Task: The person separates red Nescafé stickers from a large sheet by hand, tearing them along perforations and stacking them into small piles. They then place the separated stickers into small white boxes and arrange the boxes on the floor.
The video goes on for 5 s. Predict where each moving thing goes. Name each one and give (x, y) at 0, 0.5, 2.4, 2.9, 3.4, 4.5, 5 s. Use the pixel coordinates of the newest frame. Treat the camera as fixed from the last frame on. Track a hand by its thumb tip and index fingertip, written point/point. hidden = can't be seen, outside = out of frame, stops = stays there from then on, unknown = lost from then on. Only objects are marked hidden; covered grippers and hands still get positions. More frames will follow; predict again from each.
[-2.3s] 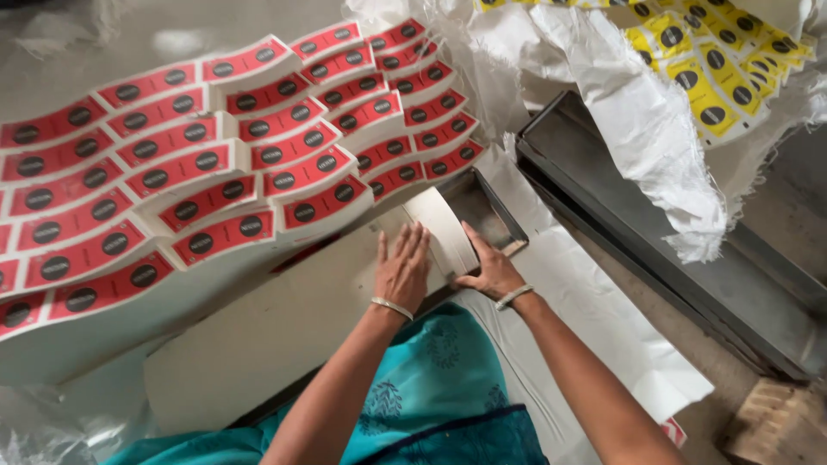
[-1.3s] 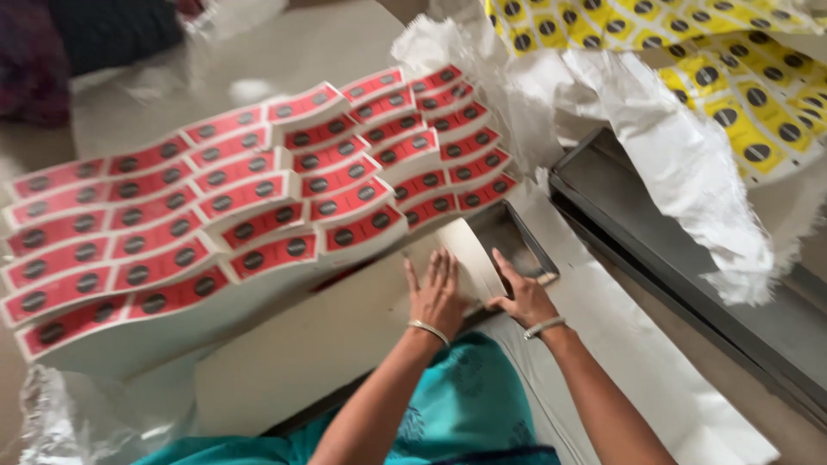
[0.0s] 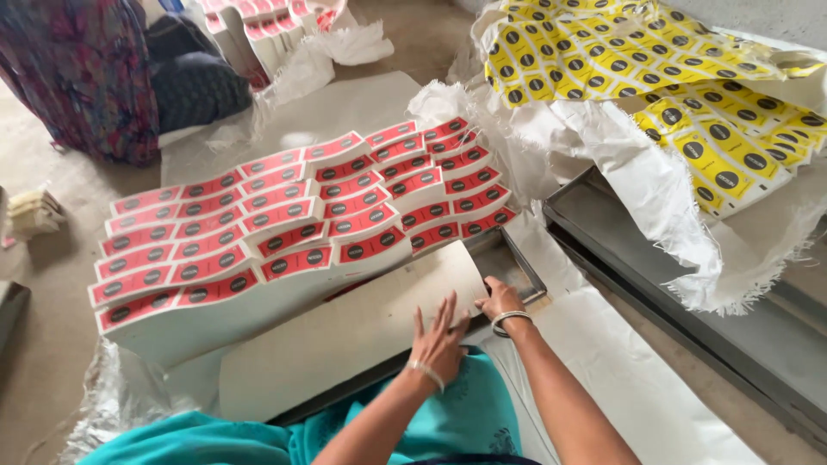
left hand: (463, 350)/(466, 311) (422, 405)/(431, 377) unknown
right hand: (477, 302)/(486, 284) (474, 303)/(484, 293) (435, 383)/(444, 363) (419, 394)/(425, 373) (414, 362)/(418, 357) (326, 221)/(333, 182) (362, 139)/(376, 134)

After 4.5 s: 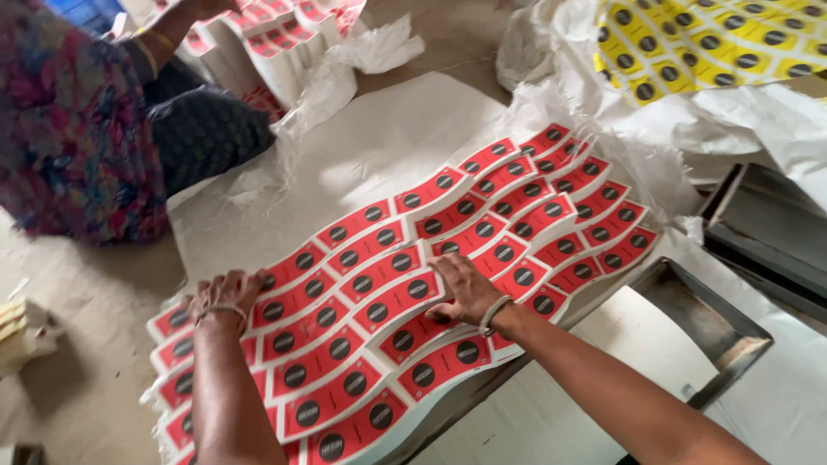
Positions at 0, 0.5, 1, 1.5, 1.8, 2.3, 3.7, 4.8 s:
thick bundle of red Nescafé labels: (428, 190) (428, 190) (411, 179) (414, 179) (400, 169) (393, 168) (345, 160) (369, 145)
left hand: (260, 272)/(241, 279) (312, 242)/(301, 229) (387, 199)/(382, 202) (379, 199)/(380, 209) (375, 197)/(377, 203) (371, 198)/(374, 203) (366, 192)/(370, 198) (360, 187)/(369, 206)
right hand: (432, 319)/(427, 263) (447, 198)/(456, 186) (426, 169)/(445, 154) (419, 177)/(425, 165) (406, 168)/(413, 150) (401, 167)/(403, 153) (343, 158)/(330, 143) (367, 161)/(380, 152)

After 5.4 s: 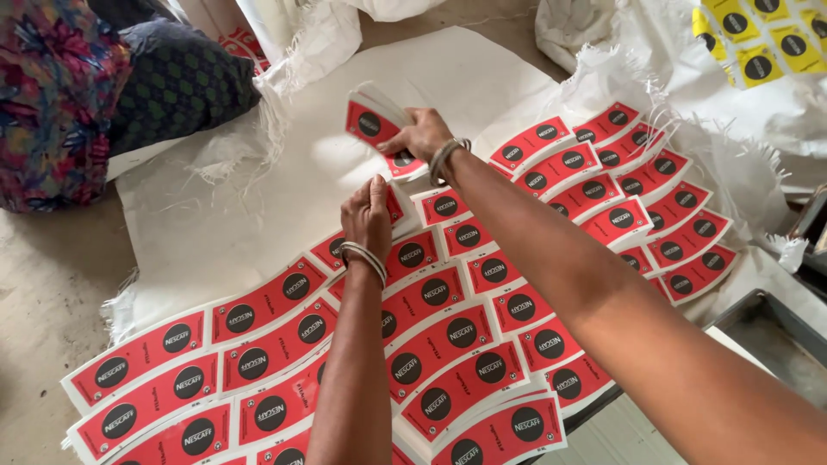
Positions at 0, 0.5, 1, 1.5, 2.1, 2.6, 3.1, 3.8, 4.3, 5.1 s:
thick bundle of red Nescafé labels: (385, 133) (466, 190) (477, 193) stops
small stack of red Nescafé labels: (433, 349) (433, 349) (433, 349) (433, 349) (443, 371) (445, 342) outside outside outside outside
small stack of red Nescafé labels: (411, 305) (411, 305) (411, 305) (411, 305) (411, 305) (411, 305) (411, 305) (411, 305) (407, 292) (420, 325)
left hand: (375, 177)/(391, 200) (409, 204)/(405, 213) (430, 314)/(424, 277) (445, 306)/(460, 279) (429, 333)/(420, 288) (436, 393)/(394, 313) (427, 404)/(371, 322) (320, 302)/(284, 276) (364, 272)/(341, 242) (388, 277)/(404, 262)
right hand: (383, 149)/(388, 130) (466, 196)/(477, 189) (490, 337)/(503, 312) (463, 318)/(484, 298) (478, 370)/(487, 336) (424, 375)/(447, 323) outside (669, 331)/(665, 306) (436, 267)/(447, 258) (422, 340)/(428, 322)

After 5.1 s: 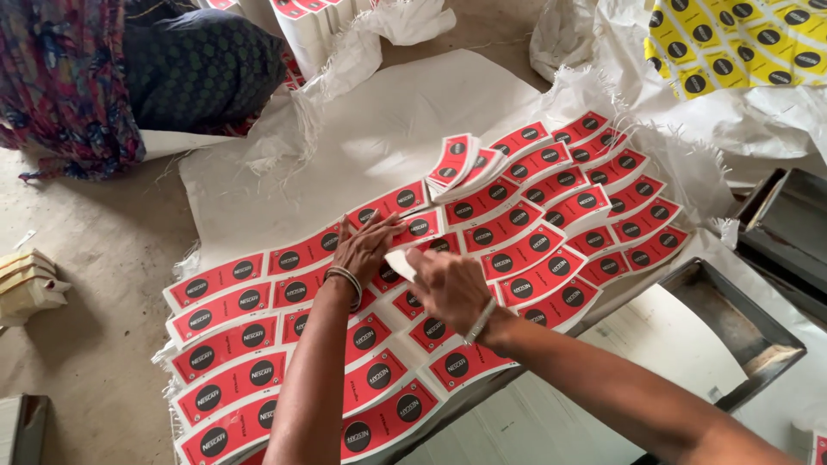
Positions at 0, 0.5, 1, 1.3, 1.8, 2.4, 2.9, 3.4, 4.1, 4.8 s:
thick bundle of red Nescafé labels: (463, 165) (463, 165) (463, 165) (463, 165) (463, 165) (463, 165) (463, 165) (463, 165) (467, 178) (482, 176)
small stack of red Nescafé labels: (411, 266) (392, 224) (411, 256) (416, 243) (417, 257) (566, 281) outside hidden hidden hidden
left hand: (387, 233)/(401, 224) (365, 268)/(363, 242) (361, 263)/(366, 243) (359, 264)/(363, 241) (364, 265)/(365, 242) (358, 274)/(360, 246) (357, 271)/(350, 251) (350, 256)/(338, 234) (373, 221)/(357, 209) (425, 181)/(430, 189)
right hand: (412, 276)/(417, 260) (432, 257)/(429, 229) (395, 279)/(416, 255) (387, 256)/(421, 241) (398, 265)/(430, 256) (572, 265)/(554, 254) outside (787, 319)/(811, 310) (458, 200)/(449, 176) (445, 187)/(447, 177)

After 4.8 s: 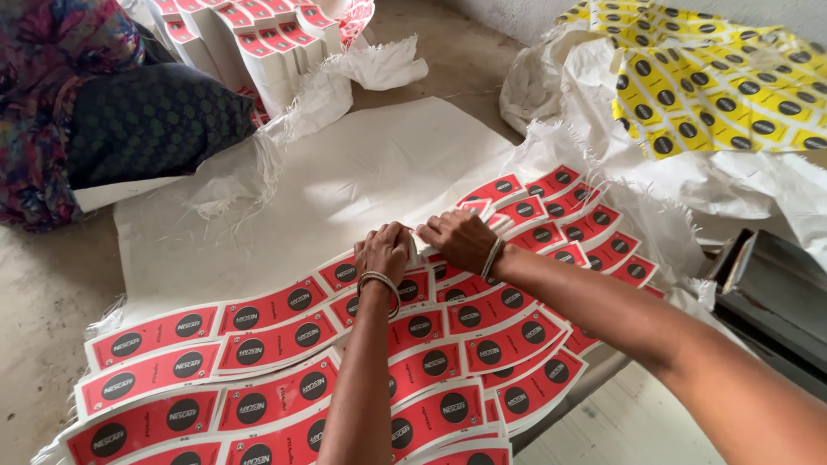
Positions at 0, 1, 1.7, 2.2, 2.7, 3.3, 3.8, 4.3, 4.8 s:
thick bundle of red Nescafé labels: (463, 229) (409, 212) (471, 258) (440, 259) (459, 266) (477, 244) (382, 151) (495, 249) (442, 196)
left hand: (401, 231)/(406, 239) (399, 226)/(400, 232) (414, 254)/(413, 231) (425, 271)/(418, 243) (434, 273)/(421, 242) (358, 260)/(353, 247) (319, 255)/(329, 254) (352, 278)/(342, 253) (374, 230)/(384, 238)
right hand: (423, 239)/(425, 228) (438, 216)/(423, 198) (431, 250)/(437, 244) (438, 289)/(440, 249) (446, 292)/(435, 245) (463, 271)/(443, 236) (373, 173)/(355, 160) (471, 269)/(453, 239) (410, 225)/(407, 218)

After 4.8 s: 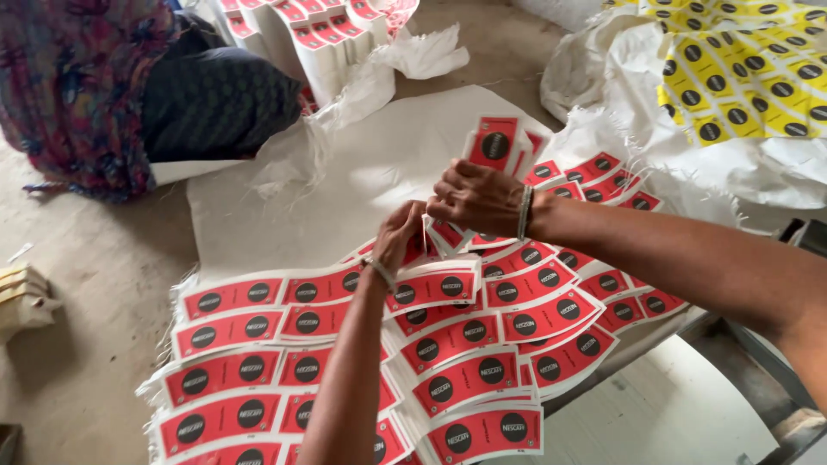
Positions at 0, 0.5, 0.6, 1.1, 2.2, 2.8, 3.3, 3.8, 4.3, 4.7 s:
thick bundle of red Nescafé labels: (481, 174) (468, 160) (468, 160) (498, 246) (754, 369) outside outside outside outside outside
left hand: (413, 209)/(422, 218) (423, 192)/(441, 203) (423, 193)/(440, 207) (453, 216)/(448, 238) (431, 231)/(419, 222) outside outside outside outside outside
right hand: (449, 202)/(446, 195) (449, 190)/(436, 193) (451, 190)/(436, 192) (502, 271)/(488, 250) (704, 398)/(682, 352) outside outside outside outside outside

